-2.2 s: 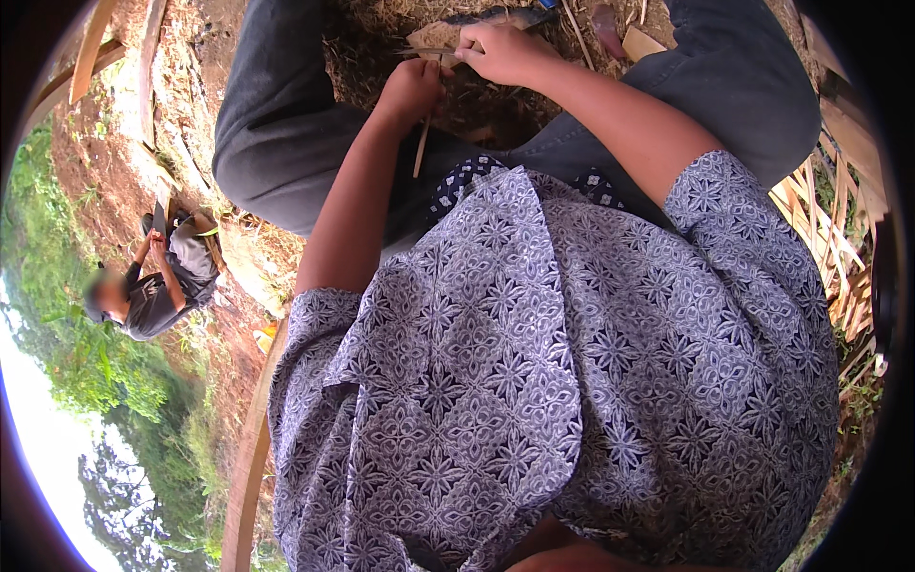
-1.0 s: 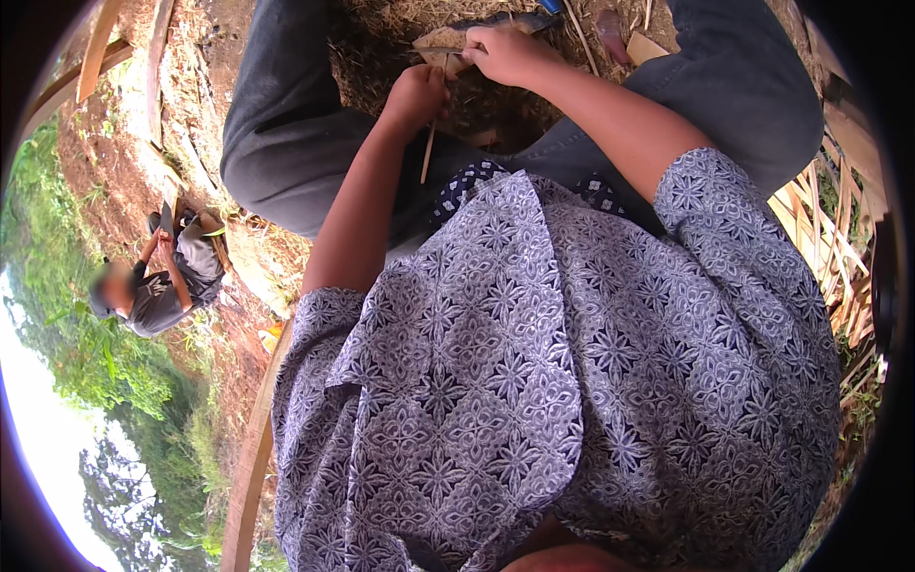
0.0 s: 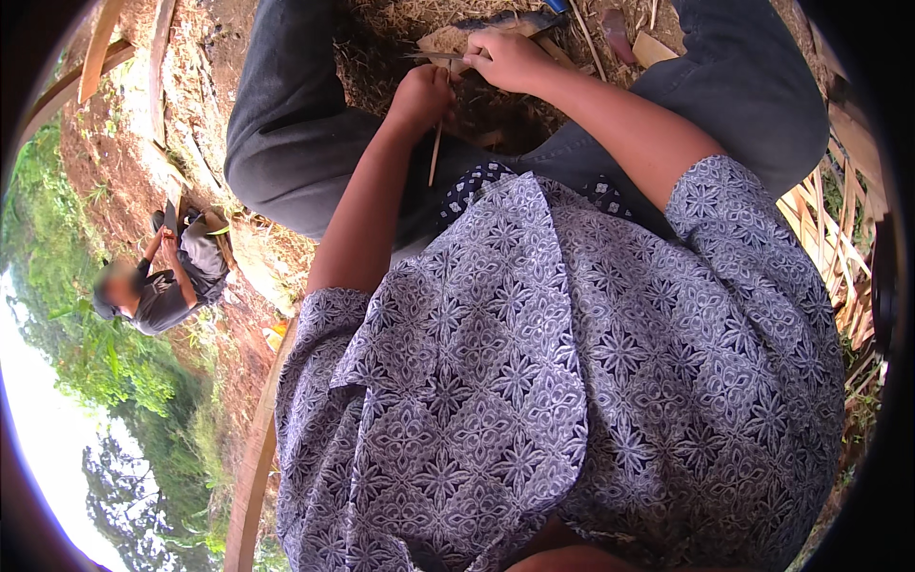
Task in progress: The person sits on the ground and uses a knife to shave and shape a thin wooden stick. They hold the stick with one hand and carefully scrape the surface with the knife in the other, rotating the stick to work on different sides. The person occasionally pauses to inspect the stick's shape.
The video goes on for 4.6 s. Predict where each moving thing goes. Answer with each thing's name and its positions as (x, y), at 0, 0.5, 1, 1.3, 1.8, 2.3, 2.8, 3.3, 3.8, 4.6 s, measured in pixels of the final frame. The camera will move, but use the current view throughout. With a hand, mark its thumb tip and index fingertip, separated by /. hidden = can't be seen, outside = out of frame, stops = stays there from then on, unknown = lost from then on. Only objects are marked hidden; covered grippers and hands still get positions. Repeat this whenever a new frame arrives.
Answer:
thin wooden stick: (440, 123) (440, 122) (440, 126) (438, 121) (436, 121) (436, 122) (443, 107) (424, 89) (358, 46) (388, 45)
curved knife with wooden handle: (466, 57) (471, 53) (465, 60) (472, 55) (467, 55) (466, 57) (484, 55) (477, 38) (462, 19) (470, 47)
left hand: (446, 71)/(457, 84) (444, 72)/(457, 84) (445, 72)/(456, 84) (445, 73)/(459, 82) (443, 70)/(456, 79) (443, 70)/(455, 82) (471, 74)/(460, 81) (418, 97)/(425, 87) (359, 39)/(360, 40) (377, 40)/(377, 50)
right hand: (467, 58)/(476, 55) (469, 53)/(479, 51) (465, 62)/(475, 61) (470, 54)/(479, 51) (469, 56)/(480, 56) (466, 57)/(474, 53) (478, 55)/(483, 53) (474, 45)/(481, 36) (465, 29)/(458, 11) (463, 49)/(446, 28)

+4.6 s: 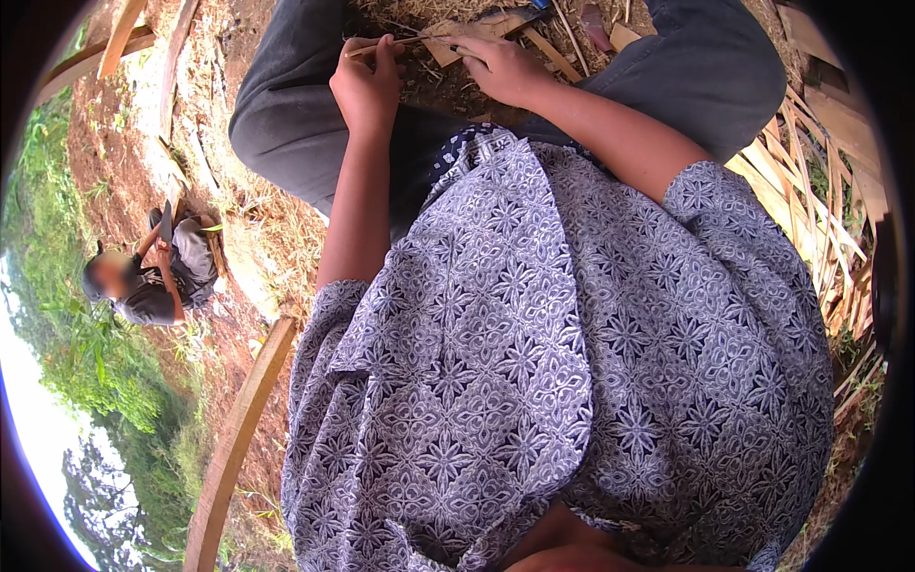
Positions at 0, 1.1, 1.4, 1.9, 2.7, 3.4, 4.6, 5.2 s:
thin wooden stick: (399, 44) (405, 47) (406, 47) (403, 52) (410, 56) stops
curved knife with wooden handle: (475, 56) (478, 59) (471, 59) (473, 52) (468, 59) (485, 59) (481, 62) (457, 64)
left hand: (390, 39)/(388, 50) (397, 38)/(392, 61) (399, 40)/(393, 66) (396, 46)/(392, 72) (401, 50)/(394, 82) stops
right hand: (468, 57)/(453, 37) (472, 69)/(453, 49) (475, 72)/(457, 49) (478, 76)/(459, 54) (475, 79)/(461, 64) (485, 78)/(468, 63) (485, 80)/(468, 64) (482, 88)/(463, 73)

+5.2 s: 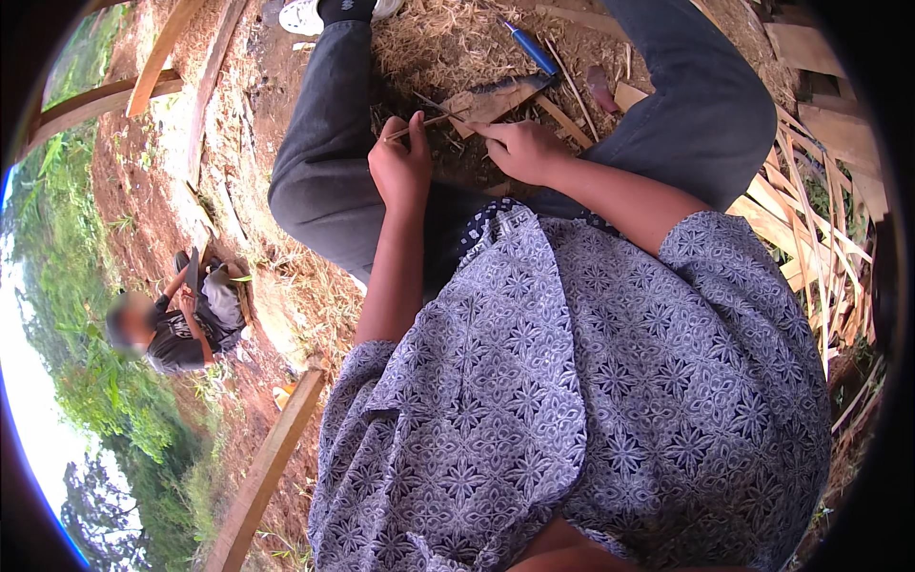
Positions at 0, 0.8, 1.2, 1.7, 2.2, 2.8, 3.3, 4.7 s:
thin wooden stick: (427, 123) (426, 124) (424, 122) (388, 117) (419, 92) (428, 85) (427, 92) (472, 93)
curved knife with wooden handle: (470, 124) (484, 129) (495, 117) (509, 82) stops
left hand: (417, 116)/(410, 143) (417, 114)/(412, 145) (408, 112)/(413, 145) (318, 154)/(359, 176) (321, 138)/(370, 164) (309, 145)/(362, 169) (298, 161)/(354, 173) (466, 104)/(494, 95)
right hand: (495, 146)/(477, 131) (500, 143)/(482, 125) (503, 131)/(485, 111) (498, 62)/(479, 70) (550, 6)/(544, 22) (568, 10)/(534, 11) (593, 2)/(544, 5) (533, 12)/(526, 13)

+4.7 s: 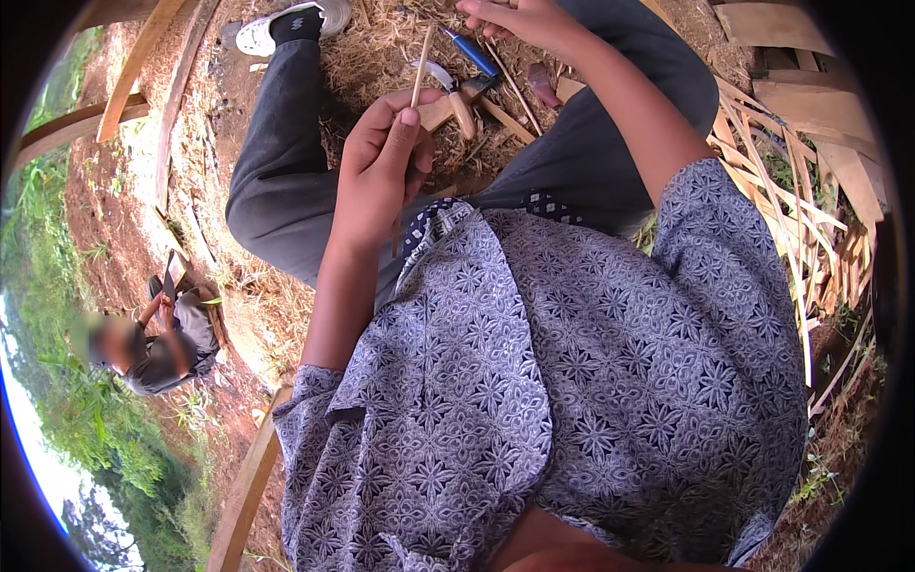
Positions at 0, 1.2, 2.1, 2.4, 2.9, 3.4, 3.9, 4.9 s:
thin wooden stick: (416, 97) (381, 109) (378, 119) (394, 112) (380, 117) (361, 111) (398, 102) (407, 120)
reddish-brown sandpaper piece: (542, 84) (471, 37) (401, 75) (443, 78) (406, 70) (363, 89) (391, 40) (428, 23)
left hand: (409, 108)/(438, 98) (384, 140)/(414, 129) (379, 135)/(398, 140) (383, 131)/(388, 125) (373, 129)/(393, 137) (358, 113)/(380, 122) (392, 115)/(394, 128) (401, 133)/(407, 148)
right hand: (481, 16)/(475, 18) (477, 22)/(471, 19) (419, 41)/(400, 67) (426, 40)/(405, 66) (425, 41)/(385, 58) (389, 80)/(342, 68) (423, 16)/(368, 34) (449, 15)/(435, 68)

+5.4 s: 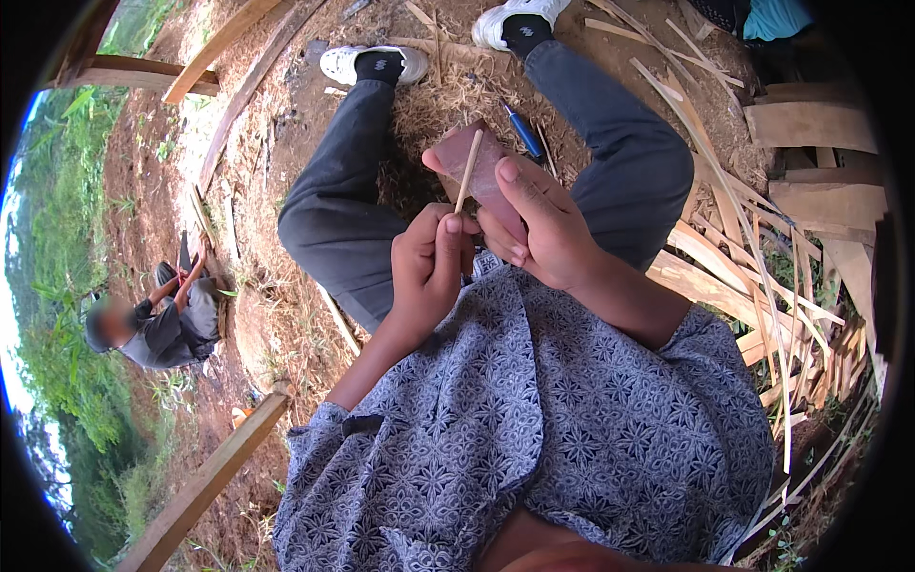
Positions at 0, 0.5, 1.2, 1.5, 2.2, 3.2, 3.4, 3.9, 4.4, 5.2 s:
thin wooden stick: (459, 209) (460, 251) (458, 243) (456, 253) (461, 252) (466, 254) (466, 253) (465, 253) (469, 248) (477, 237)
reddish-brown sandpaper piece: (479, 172) (474, 162) (483, 151) (468, 193) (478, 192) (474, 175) (474, 179) (474, 176) (477, 153) (497, 118)
left hand: (452, 215)/(469, 232) (452, 212)/(488, 238) (469, 216)/(490, 234) (473, 220)/(493, 217) (476, 217)/(498, 214) (481, 223)/(493, 215) (485, 223)/(496, 212) (485, 226)/(496, 218) (486, 227)/(489, 226) (482, 216)/(506, 223)
right hand: (512, 155)/(455, 155) (503, 182)/(465, 144) (496, 177)/(463, 152) (491, 187)/(459, 165) (494, 179)/(470, 170) (498, 183)/(476, 177) (504, 174)/(480, 167) (498, 164)/(479, 157) (497, 174)/(482, 169) (510, 137)/(496, 125)

